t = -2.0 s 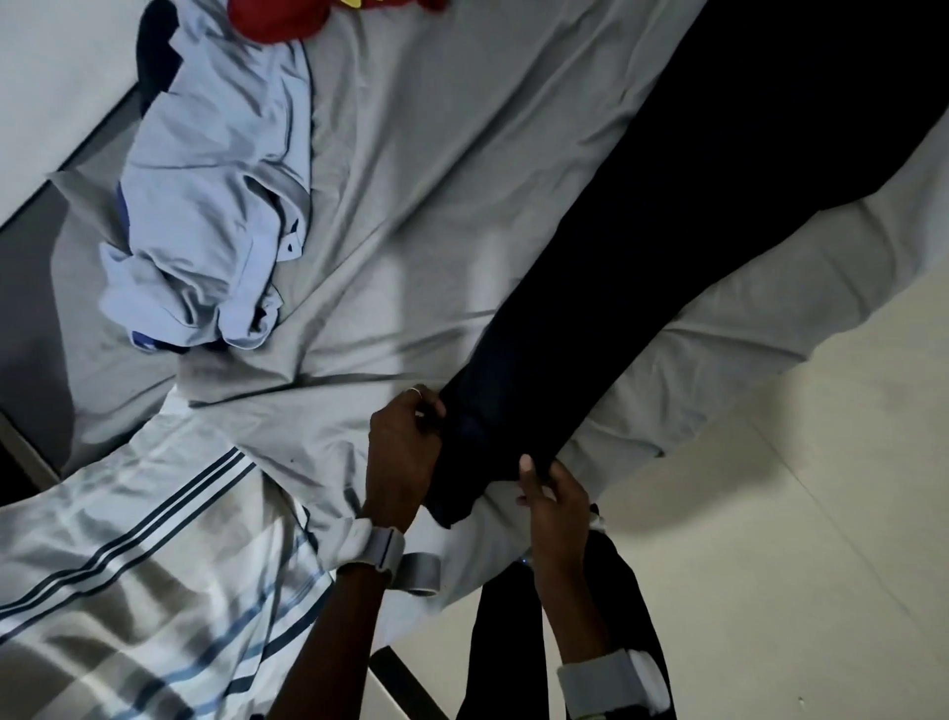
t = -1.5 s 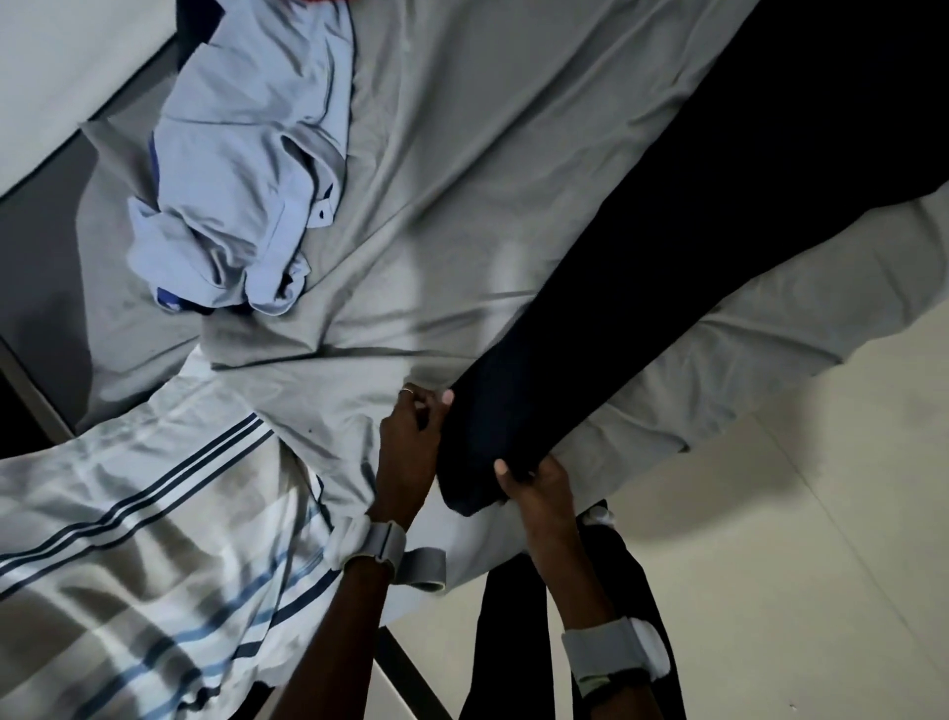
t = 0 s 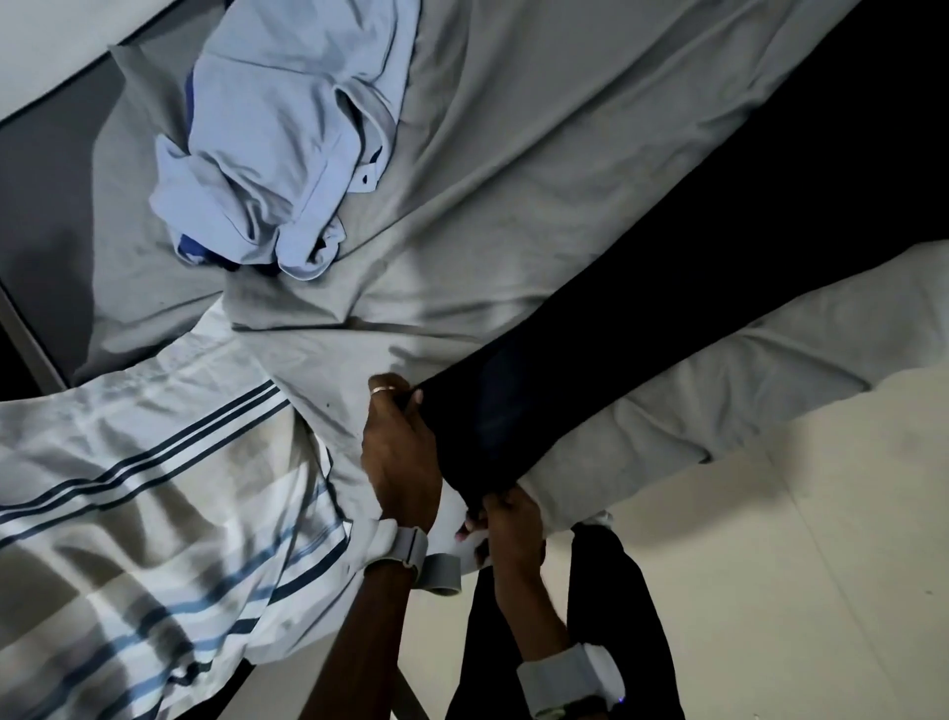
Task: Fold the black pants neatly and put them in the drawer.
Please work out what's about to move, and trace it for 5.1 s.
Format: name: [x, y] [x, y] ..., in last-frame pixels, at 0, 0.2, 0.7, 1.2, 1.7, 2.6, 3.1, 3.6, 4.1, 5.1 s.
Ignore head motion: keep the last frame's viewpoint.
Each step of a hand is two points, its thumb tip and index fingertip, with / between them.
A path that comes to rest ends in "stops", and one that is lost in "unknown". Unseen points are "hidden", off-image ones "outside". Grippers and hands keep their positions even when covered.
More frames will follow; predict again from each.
black pants: [741, 230] [739, 231] [755, 219] [697, 248] [699, 250] [745, 233] [749, 234] [782, 220] [902, 170] [871, 176]
left hand: [412, 393]/[403, 393] [425, 388]/[413, 384] [475, 414]/[469, 400] [427, 415]/[422, 420] [453, 416]/[442, 405] [420, 423]/[417, 438] [416, 426]/[413, 406] [403, 457]/[456, 442] [587, 330]/[559, 331] [538, 347]/[537, 335]
right hand: [483, 499]/[474, 510] [483, 493]/[474, 520] [546, 370]/[519, 321] [515, 361]/[500, 343] [507, 446]/[526, 455] [469, 478]/[482, 479] [451, 498]/[473, 498] [509, 502]/[529, 489] [626, 402]/[646, 400] [579, 407]/[577, 420]

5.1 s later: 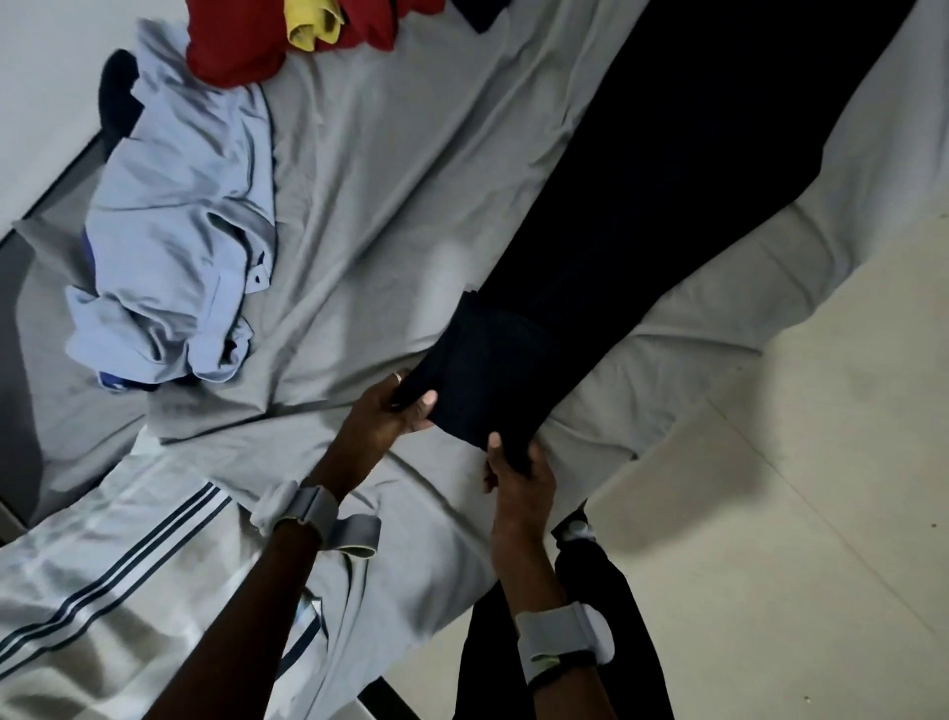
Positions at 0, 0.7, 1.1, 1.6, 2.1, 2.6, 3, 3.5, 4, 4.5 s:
black pants: [667, 178] [667, 172] [780, 48] outside outside outside outside outside outside outside
left hand: [433, 394]/[434, 382] [427, 420]/[399, 389] [459, 364]/[504, 328] [712, 67]/[697, 52] [636, 171]/[589, 154] [617, 162]/[580, 151] outside outside outside outside
right hand: [493, 438]/[496, 450] [500, 470]/[508, 489] [545, 415]/[574, 385] [769, 154]/[783, 155] [736, 236]/[738, 252] [685, 252]/[693, 263] outside outside outside outside

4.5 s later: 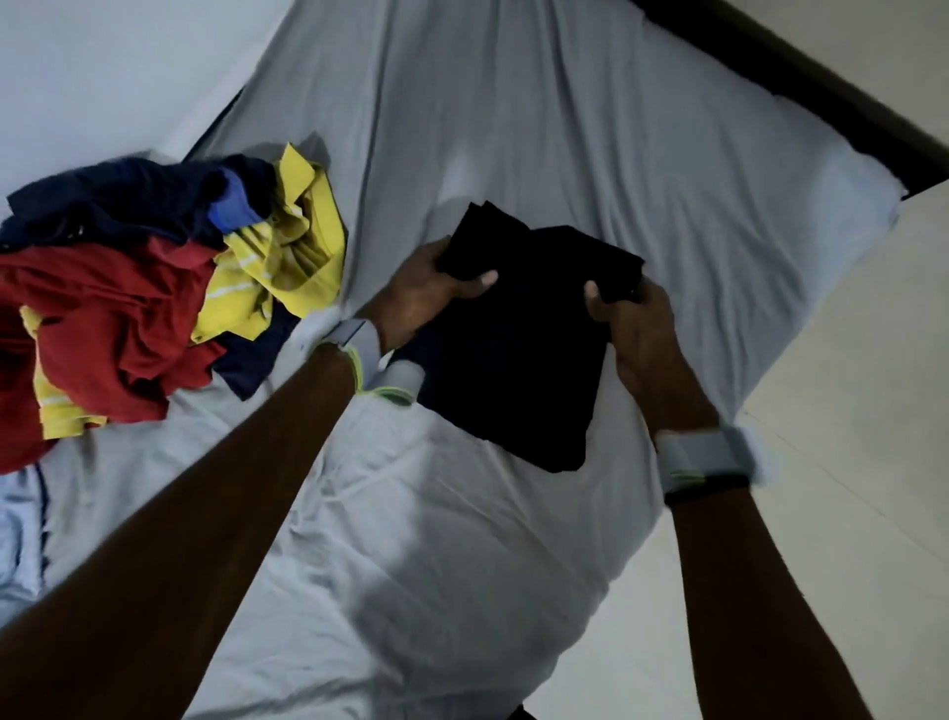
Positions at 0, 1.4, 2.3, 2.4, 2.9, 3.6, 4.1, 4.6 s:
black pants: [519, 334] [662, 263] [665, 268] [590, 240] stops
navy blue drawstring sweatpants: [141, 200] [141, 200] [141, 200] [141, 200] [141, 200] [61, 339] hidden hidden
left hand: [489, 291]/[482, 271] [577, 289]/[562, 291] [621, 356]/[586, 323] [579, 359]/[562, 336] [302, 373]/[273, 345] outside unknown
right hand: [583, 288]/[593, 277] [634, 177]/[628, 162] [661, 263]/[646, 230] [648, 256]/[634, 226] [208, 192]/[216, 128] [70, 528]/[31, 494] unknown

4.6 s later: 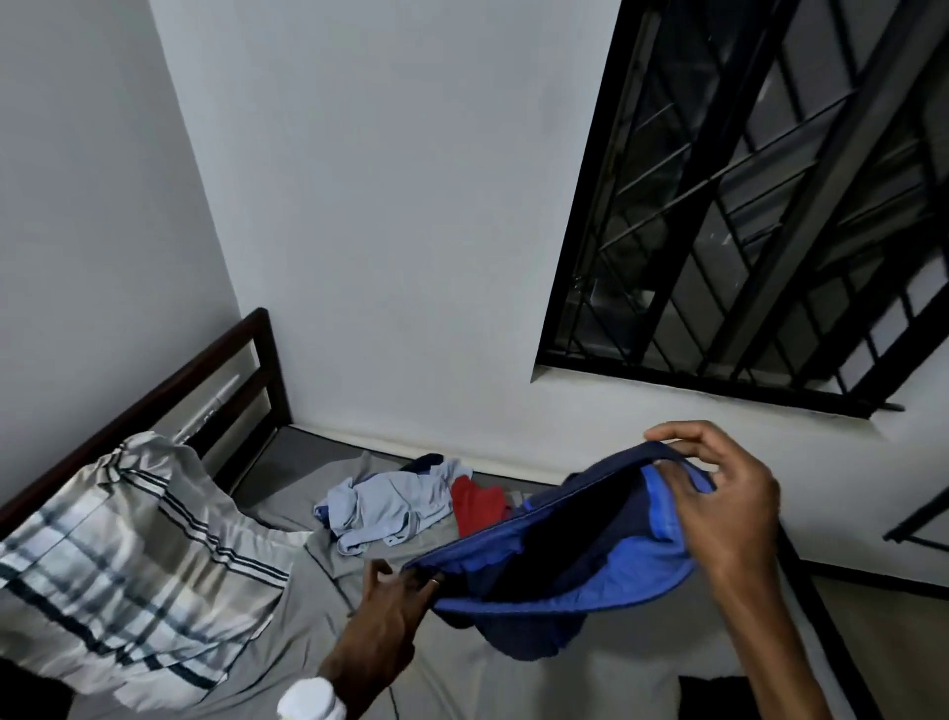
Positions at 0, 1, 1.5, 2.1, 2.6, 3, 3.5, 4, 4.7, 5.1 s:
navy blue drawstring sweatpants: [549, 557] [378, 467] [441, 485] [470, 455] [503, 443] [506, 444] [512, 445] [505, 467] [464, 446] [464, 452]
left hand: [389, 664]/[438, 596] [364, 287]/[402, 275] [364, 463]/[338, 472] [324, 303]/[305, 305] [368, 258]/[350, 255] [355, 252]/[354, 227] [366, 210]/[380, 188] [539, 261]/[546, 259] [484, 279]/[486, 263] [442, 286]/[436, 283]
right hand: [662, 469]/[650, 445] [363, 334]/[391, 374] [532, 347]/[487, 329] [640, 391]/[671, 410] [709, 352]/[720, 299] [724, 339]/[756, 326] [832, 323]/[789, 297] [614, 277]/[592, 272] [578, 384]/[521, 365] [539, 343]/[557, 328]

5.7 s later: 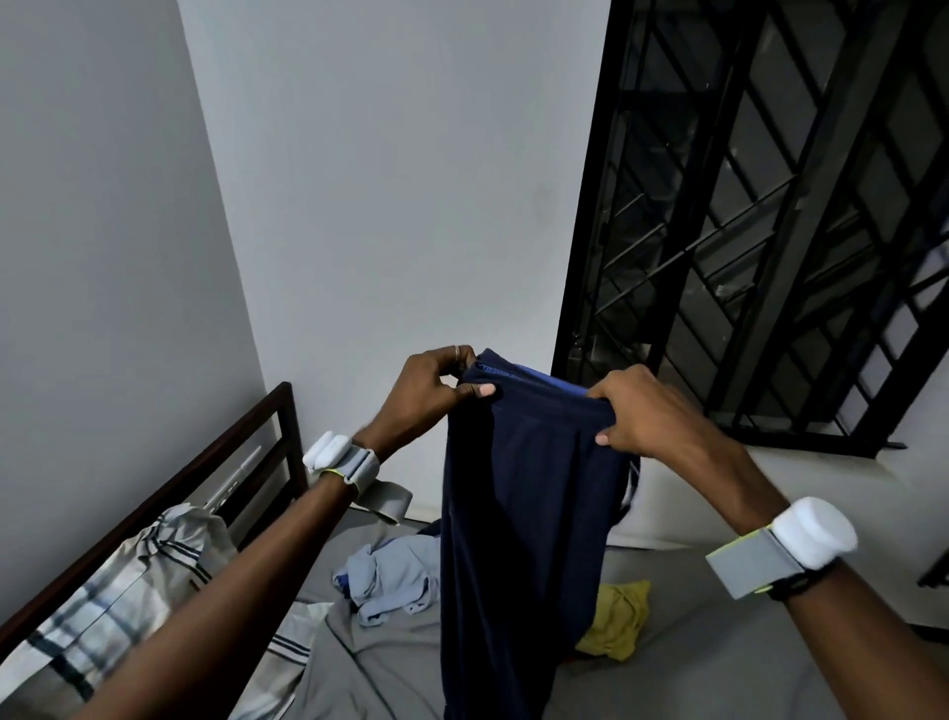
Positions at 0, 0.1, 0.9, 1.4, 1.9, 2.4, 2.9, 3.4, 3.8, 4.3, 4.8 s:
navy blue drawstring sweatpants: [522, 534] [521, 542] [536, 562] [541, 577] [534, 592] [533, 596] [375, 591] [269, 577] [245, 505] [178, 507] [213, 476]
left hand: [494, 390]/[467, 391] [497, 392]/[466, 393] [528, 410]/[505, 378] [491, 437]/[508, 428] [494, 437]/[501, 434] [479, 452]/[484, 445] [334, 421]/[364, 437] [236, 380]/[249, 399] [241, 326]/[245, 348] [175, 306]/[199, 324] [235, 295]/[235, 325]
right hand: [604, 440]/[580, 416] [587, 436]/[587, 416] [586, 435]/[601, 410] [586, 457]/[609, 442] [567, 476]/[582, 453] [522, 452]/[567, 471] [345, 457]/[381, 474] [221, 415]/[252, 432] [227, 366]/[243, 391] [141, 348]/[159, 373] [202, 344]/[217, 376]

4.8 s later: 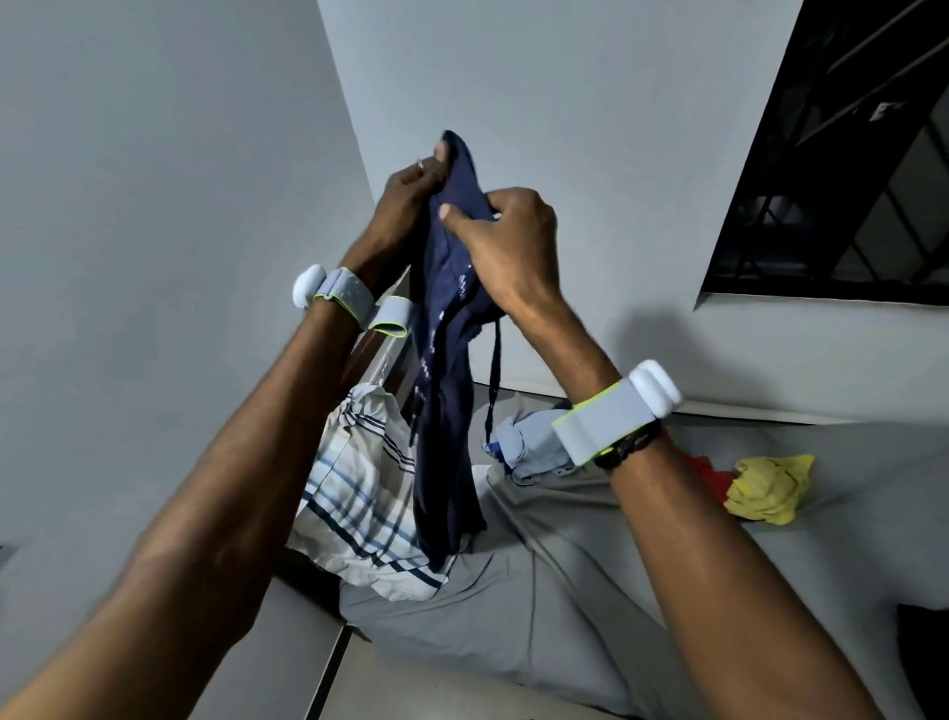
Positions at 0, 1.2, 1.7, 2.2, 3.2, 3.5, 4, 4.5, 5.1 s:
black pants: [925, 653] [925, 653] [925, 653] [925, 653] outside outside outside outside outside
navy blue drawstring sweatpants: [449, 356] [901, 542] [937, 572] [928, 605] outside stops
left hand: [457, 145]/[449, 187] [883, 393]/[872, 406] outside/[946, 513] outside outside outside outside [896, 623]/[894, 598] [694, 574]/[692, 571]
right hand: [447, 208]/[480, 244] [910, 447]/outside outside outside outside outside outside outside [773, 602]/[767, 580]

